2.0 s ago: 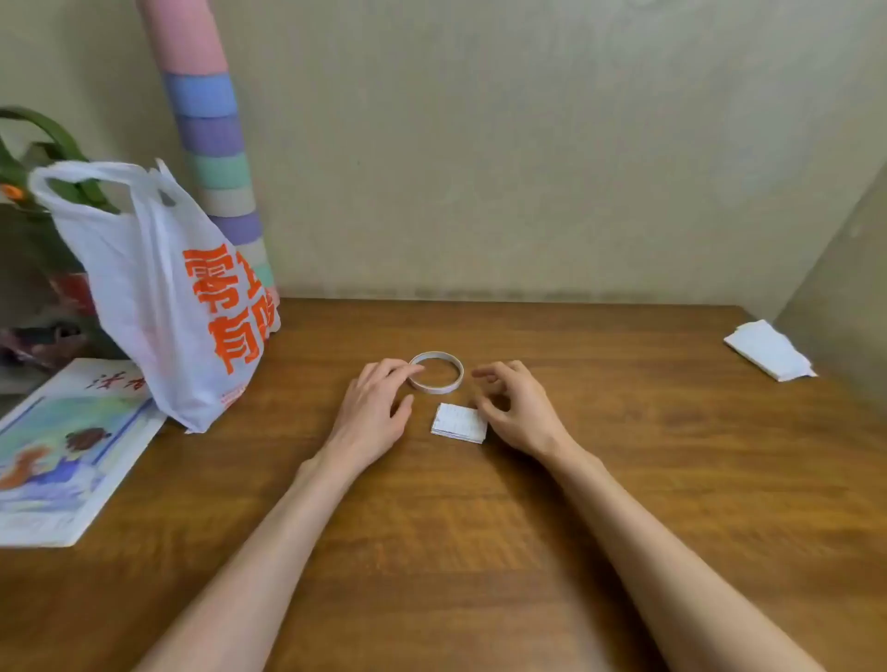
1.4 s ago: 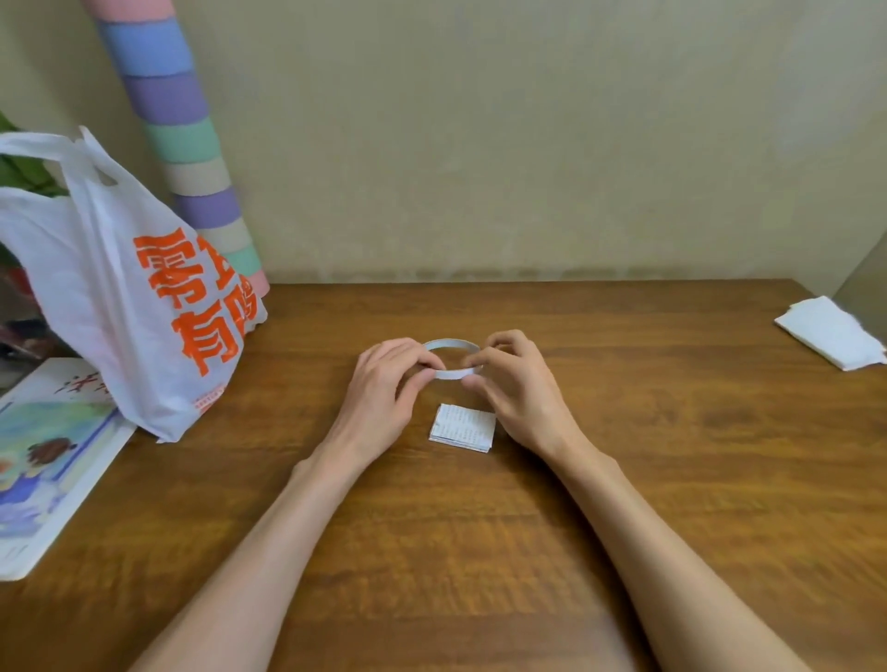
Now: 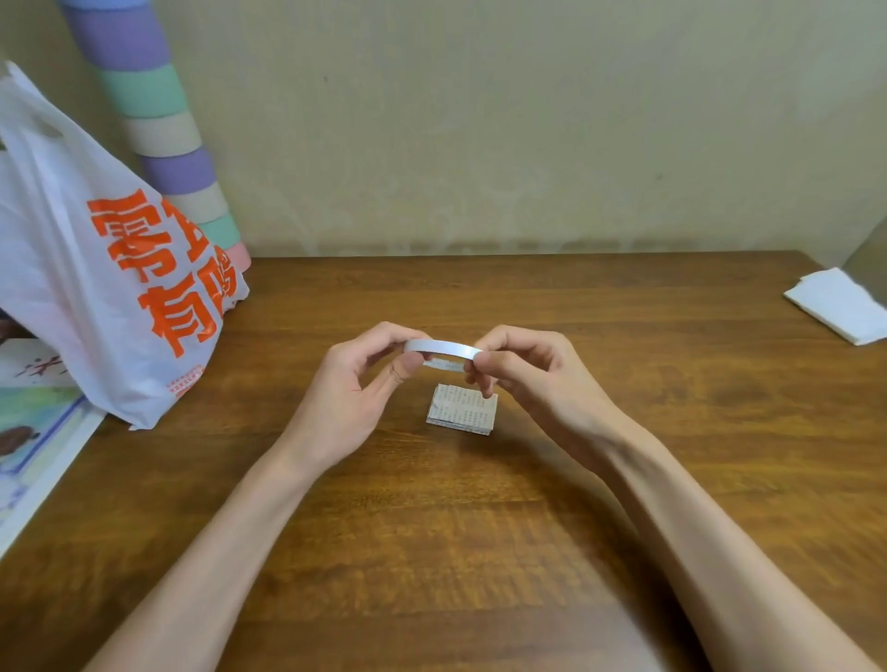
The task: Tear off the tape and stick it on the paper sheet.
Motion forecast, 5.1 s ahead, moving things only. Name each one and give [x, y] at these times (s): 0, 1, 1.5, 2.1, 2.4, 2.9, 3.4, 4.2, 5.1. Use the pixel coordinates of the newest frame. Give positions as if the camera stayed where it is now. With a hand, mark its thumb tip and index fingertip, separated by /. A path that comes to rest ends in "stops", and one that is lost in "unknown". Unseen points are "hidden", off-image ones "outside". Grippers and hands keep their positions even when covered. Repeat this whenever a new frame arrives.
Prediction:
white tape roll: [443, 356] [435, 370] [438, 379] [441, 372] [449, 370] [456, 371] [460, 377] [411, 353] [418, 357]
left hand: [425, 354]/[440, 345] [448, 378]/[456, 351] [451, 384]/[457, 382] [445, 386]/[450, 352] [432, 375]/[437, 364] [434, 368]/[438, 384] [446, 376]/[456, 398] [440, 374]/[436, 380] [433, 369]/[444, 366]
right hand: [475, 357]/[472, 375] [469, 367]/[464, 381] [464, 380]/[468, 389] [467, 377]/[471, 386] [472, 367]/[471, 381] [482, 365]/[480, 377] [475, 369]/[467, 360] [447, 373]/[452, 354] [459, 359]/[462, 357]

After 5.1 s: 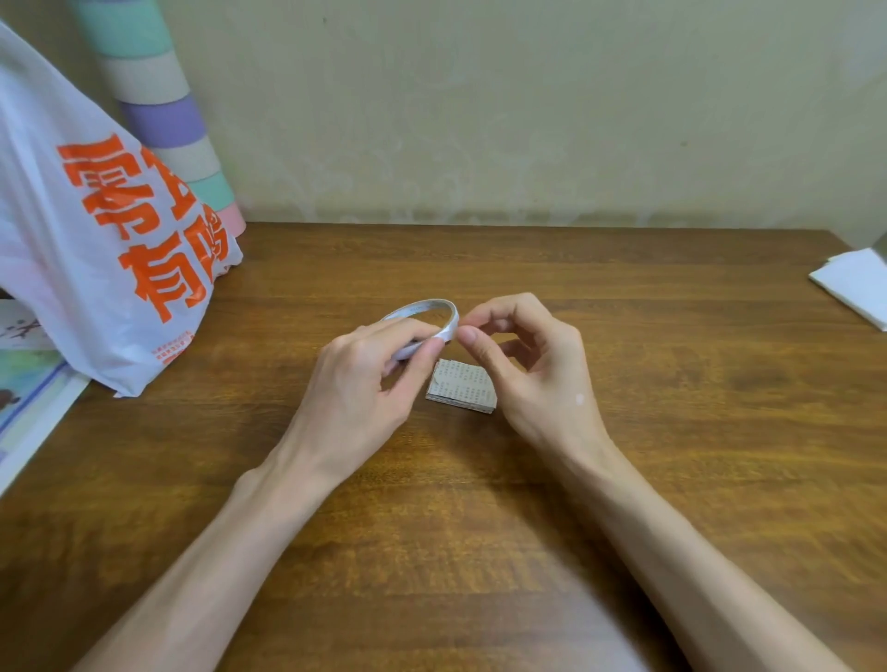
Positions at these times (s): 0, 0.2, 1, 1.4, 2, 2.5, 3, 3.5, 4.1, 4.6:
white tape roll: [419, 328] [409, 324] [415, 352] [434, 361] [458, 378] [420, 371] [345, 337] [341, 336] [342, 336] [332, 331]
small piece of white tape: hidden hidden hidden hidden [471, 297] [453, 323] [431, 303] [421, 302] stops
left hand: [435, 341]/[446, 339] [423, 335]/[433, 343] [436, 340]/[446, 359] [435, 325]/[456, 359] [452, 331]/[468, 379] [447, 323]/[481, 394] [427, 318]/[429, 317] [419, 313]/[422, 312] [415, 316]/[420, 313] [414, 316]/[414, 316]
right hand: [463, 332]/[466, 330] [481, 317]/[481, 310] [452, 342]/[452, 345] [455, 331]/[457, 340] [476, 329]/[473, 303] [463, 335]/[459, 334] [485, 307]/[439, 309] [479, 311]/[429, 304] [481, 309]/[430, 308] [469, 314]/[419, 307]

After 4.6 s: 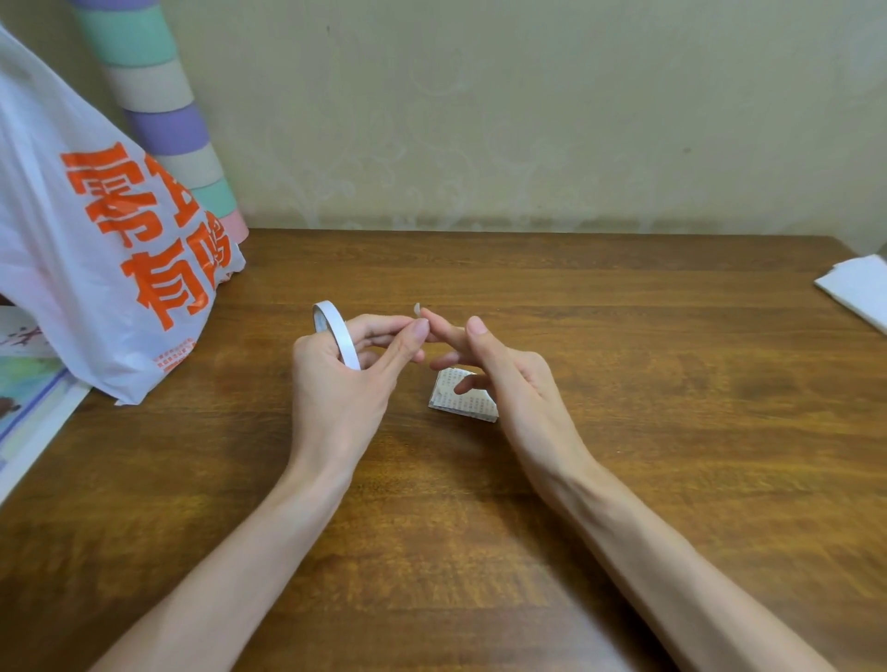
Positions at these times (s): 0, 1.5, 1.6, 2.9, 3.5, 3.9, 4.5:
white tape roll: [335, 339] [347, 339] [347, 339] [350, 341] [347, 340] [359, 343] [364, 344]
small piece of white tape: [417, 310] [424, 311] [423, 309] [424, 310] [419, 319] [437, 329] [446, 344]
left hand: [418, 324]/[418, 325] [418, 322]/[428, 324] [419, 321]/[427, 321] [423, 327]/[428, 321] [423, 338]/[425, 337] [433, 341]/[438, 341] [455, 349]/[439, 330]
right hand: [473, 323]/[423, 315] [487, 314]/[431, 311] [488, 313]/[431, 312] [489, 314]/[433, 313] [488, 314]/[430, 322] [478, 323]/[444, 334] [469, 350]/[455, 357]

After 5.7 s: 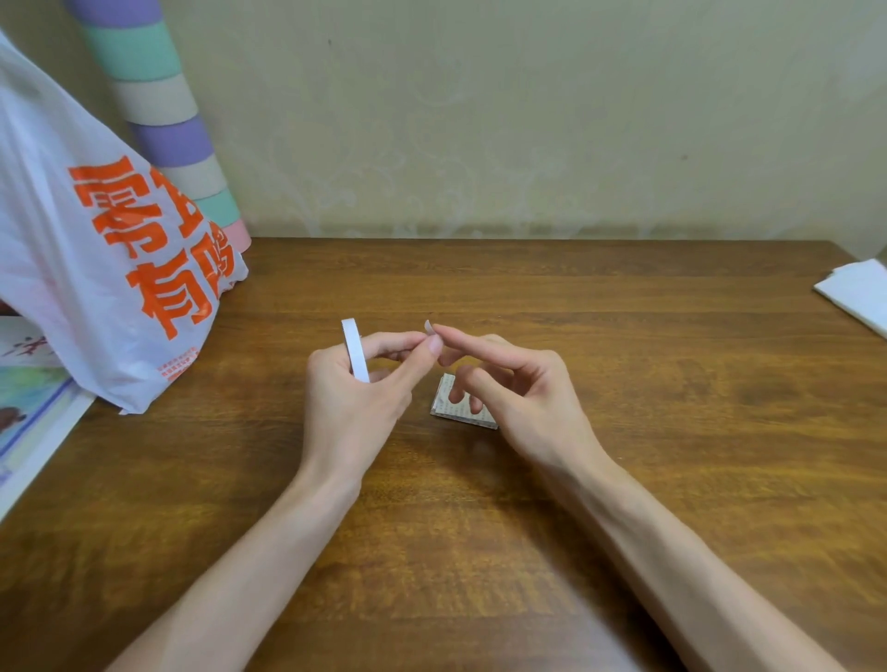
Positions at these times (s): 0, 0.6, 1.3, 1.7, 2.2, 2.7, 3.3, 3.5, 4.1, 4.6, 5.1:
right hand: [467, 376]/[439, 335] [467, 377]/[439, 331] [465, 376]/[437, 330] [466, 378]/[437, 331] [467, 378]/[436, 331] [468, 377]/[437, 329] [464, 385]/[431, 340] [461, 374]/[436, 341] [465, 368]/[440, 360] [461, 371]/[438, 344] [458, 382]/[433, 341]

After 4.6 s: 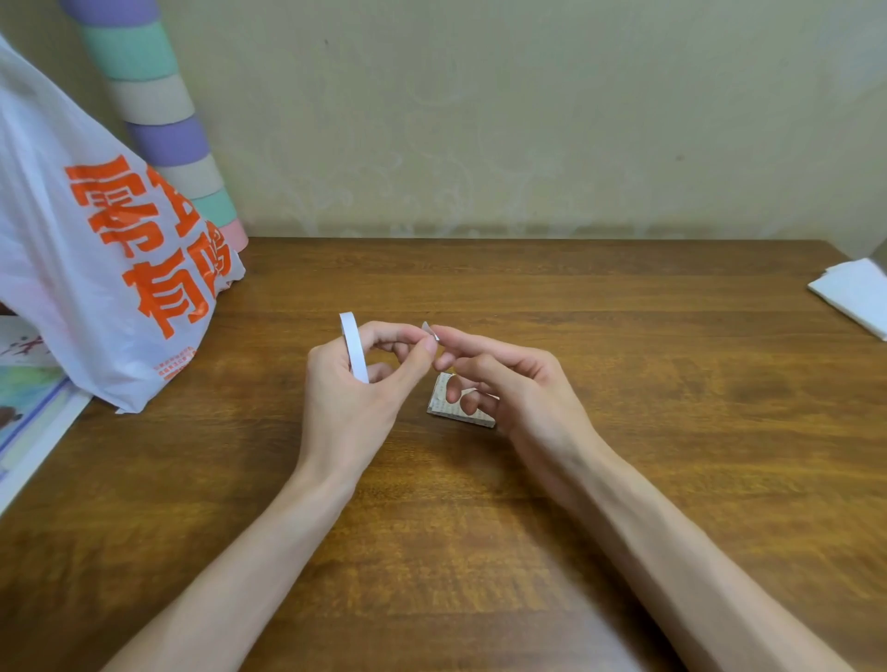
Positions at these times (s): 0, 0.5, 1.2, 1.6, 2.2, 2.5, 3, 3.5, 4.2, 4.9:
white tape roll: [355, 351] [345, 351] [348, 349] [350, 350] [353, 352] [352, 351] [352, 350] [349, 349] [350, 337] [382, 333]

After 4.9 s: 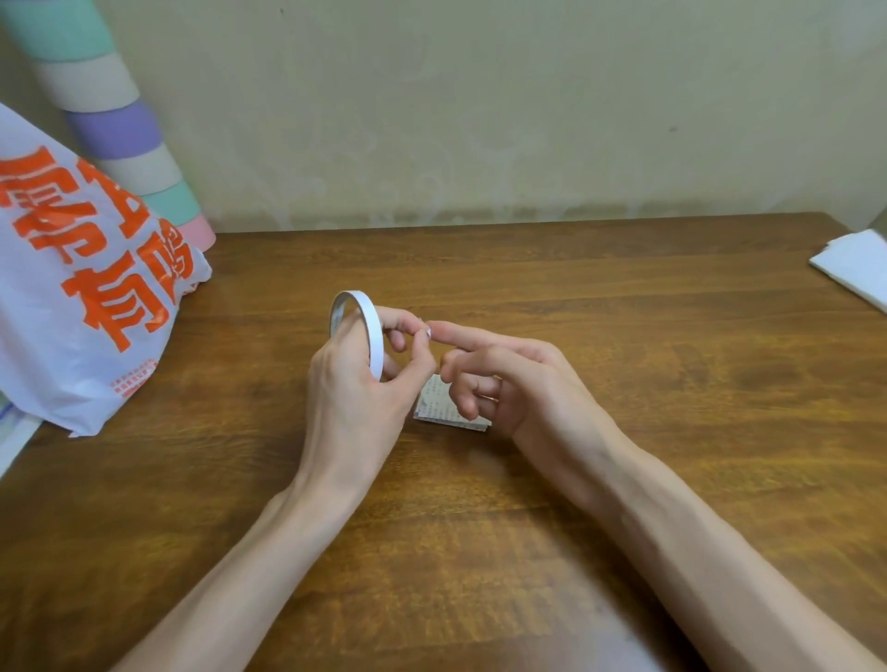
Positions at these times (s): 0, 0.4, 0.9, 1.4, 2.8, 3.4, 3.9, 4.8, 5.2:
white tape roll: [358, 337] [350, 341] [348, 348] stops
small piece of white tape: [427, 331] [427, 328] [423, 318] [413, 315] [415, 314] [414, 322] [415, 318] [411, 326] [421, 322]
right hand: [456, 371]/[421, 348] [457, 365]/[420, 337] [454, 366]/[419, 326] [442, 383]/[416, 322] [447, 375]/[421, 320] [447, 379]/[416, 324] [452, 378]/[424, 323] [450, 382]/[414, 330] [455, 373]/[428, 326]

